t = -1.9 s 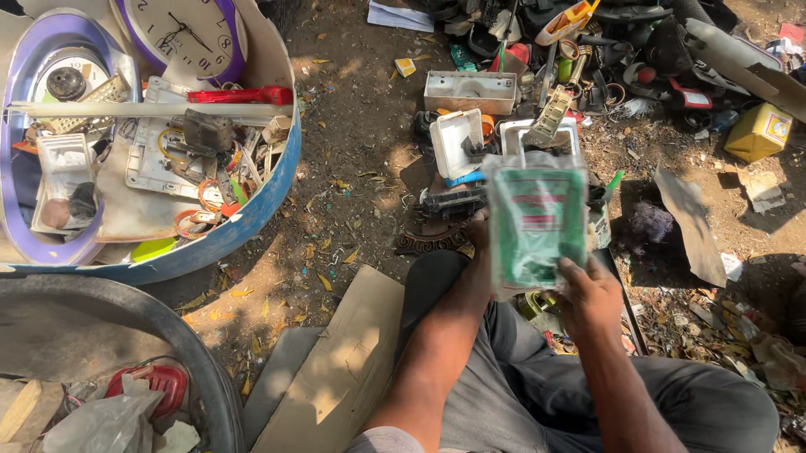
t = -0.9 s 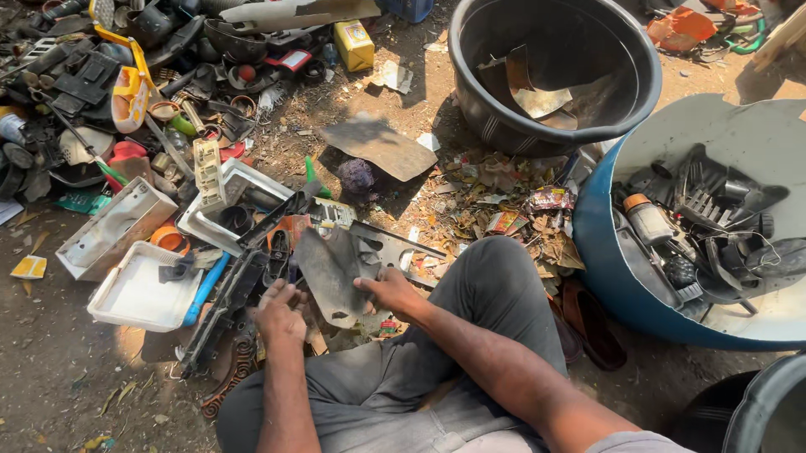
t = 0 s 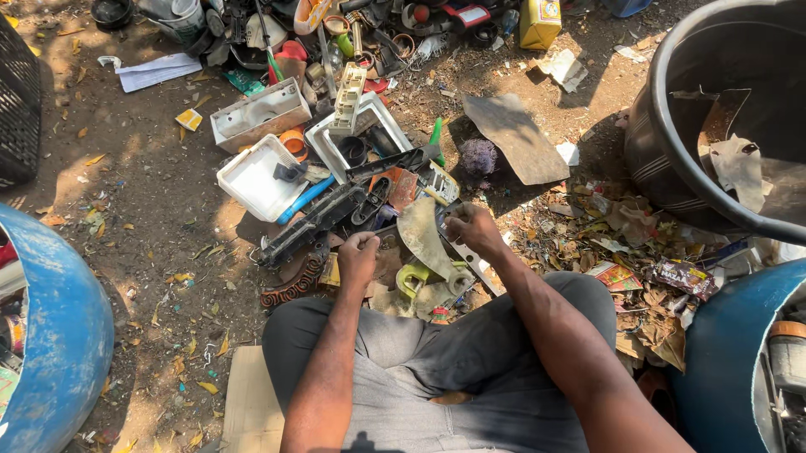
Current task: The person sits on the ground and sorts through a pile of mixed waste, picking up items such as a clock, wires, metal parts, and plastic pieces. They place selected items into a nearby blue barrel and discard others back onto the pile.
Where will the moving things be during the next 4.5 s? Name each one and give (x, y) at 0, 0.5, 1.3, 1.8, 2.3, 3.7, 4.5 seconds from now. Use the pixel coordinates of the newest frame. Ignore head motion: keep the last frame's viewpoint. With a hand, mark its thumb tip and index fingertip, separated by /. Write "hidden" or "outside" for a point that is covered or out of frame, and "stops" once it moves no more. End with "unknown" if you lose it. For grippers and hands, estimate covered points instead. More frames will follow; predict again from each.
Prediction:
cream plastic fan blade: (428, 242) (457, 231) (553, 227) (461, 235) (211, 385) hidden hidden
long black plastic housing: (315, 220) (315, 220) (315, 220) (315, 220) (315, 220) (400, 199) (288, 260)
left hand: (376, 238)/(374, 236) (387, 234)/(384, 231) (407, 238)/(402, 233) (419, 242)/(418, 226) (138, 426)/(150, 412) (386, 247)/(376, 242) (249, 322)/(269, 324)
right hand: (442, 224)/(446, 222) (463, 215)/(465, 195) (591, 227)/(590, 234) (480, 228)/(467, 226) (440, 170)/(438, 169) (409, 233)/(412, 216) (428, 207)/(418, 199)

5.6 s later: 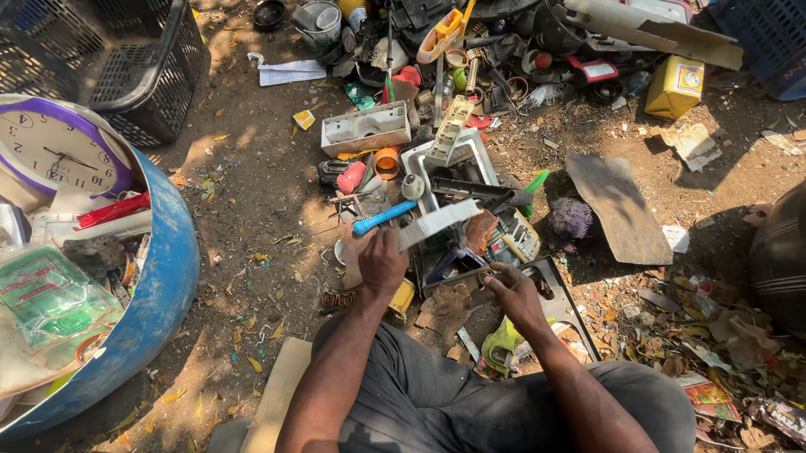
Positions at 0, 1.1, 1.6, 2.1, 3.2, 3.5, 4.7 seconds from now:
shallow white plastic tray: (435, 223) (546, 245) (494, 284) (498, 286) hidden hidden hidden
white slotted plastic frame: (450, 170) (429, 199) (448, 269) (464, 277) hidden hidden hidden
dark brown phone case: (466, 287) (466, 287) (466, 287) (466, 287) (466, 287) (499, 274) hidden
dark blue plastic frame: (453, 264) (453, 264) (453, 264) (453, 264) (453, 264) (462, 267) (503, 278)
left hand: (401, 239)/(394, 229) (416, 215)/(391, 218) (411, 265)/(419, 281) (451, 281)/(453, 287) (330, 274)/(324, 264) (449, 255)/(443, 244) (460, 263)/(467, 257)
right hand: (488, 276)/(493, 259) (566, 249)/(568, 241) (513, 271)/(508, 268) (528, 268)/(531, 257) (487, 284)/(497, 259) (528, 276)/(532, 260) (508, 286)/(517, 263)

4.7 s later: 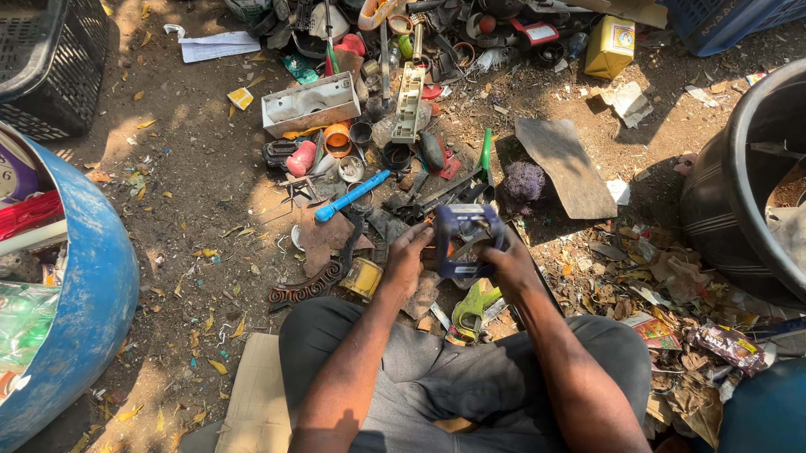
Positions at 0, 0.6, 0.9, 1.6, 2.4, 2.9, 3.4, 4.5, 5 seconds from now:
dark brown phone case: hidden (472, 253) (473, 226) stops
dark blue plastic frame: (469, 240) (190, 230) hidden hidden hidden hidden hidden hidden hidden
lime green plastic squeezer: (472, 311) (472, 311) (469, 312) (466, 253) (521, 244) (536, 241) (553, 239) hidden hidden
black flat plastic bracket: (520, 267) (520, 267) (520, 267) (520, 267) hidden hidden hidden (515, 236) (446, 218)
left hand: (426, 228)/(433, 221) (173, 242)/(124, 236) (256, 263)/(239, 247) (468, 274)/(464, 264) (466, 260)/(446, 235) (446, 257)/(436, 242) (453, 255)/(446, 243) (431, 264)/(423, 253) (439, 240)/(441, 235)
right hand: (474, 247)/(482, 225) (466, 266)/(477, 246) (463, 299)/(478, 286) (475, 256)/(493, 223) (533, 231)/(550, 222) (562, 228)/(576, 220) (578, 225)/(590, 218) (507, 256)/(510, 260) (489, 248)/(483, 252)

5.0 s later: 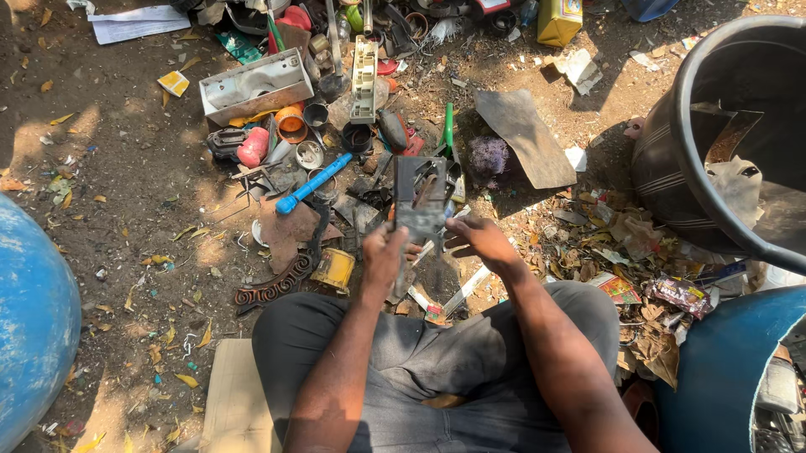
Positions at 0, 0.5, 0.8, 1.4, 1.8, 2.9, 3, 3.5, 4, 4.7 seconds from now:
dark brown phone case: (432, 207) (432, 207) (432, 207) (432, 207) (434, 208) (310, 225) (311, 227) (330, 217) (390, 233) (421, 271)
black flat plastic bracket: (418, 208) (360, 207) (359, 207) (388, 199) (333, 227) hidden hidden hidden hidden hidden
grey U-shaped plastic frame: (463, 292) (485, 262) (486, 261) (457, 190) (330, 206) hidden hidden hidden hidden hidden
orange plastic shard: (395, 220) (395, 220) (395, 220) (395, 220) (395, 220) (395, 220) (382, 225) (392, 288) (500, 197) (397, 229)
left hand: (406, 230)/(407, 224) (359, 225)/(361, 226) (359, 224)/(362, 226) (362, 217)/(382, 221) (309, 234)/(306, 233) (302, 226)/(302, 227) (304, 228)/(303, 229) (316, 212)/(315, 210) (378, 225)/(365, 221) (389, 225)/(382, 220)
right hand: (455, 231)/(450, 236) (447, 299)/(460, 296) (446, 291)/(439, 289) (497, 196)/(488, 188) (461, 195)/(461, 184) (407, 238)/(413, 229) (389, 224)/(372, 207) (389, 266)/(398, 265) (508, 190)/(509, 185) (449, 199)/(456, 176)

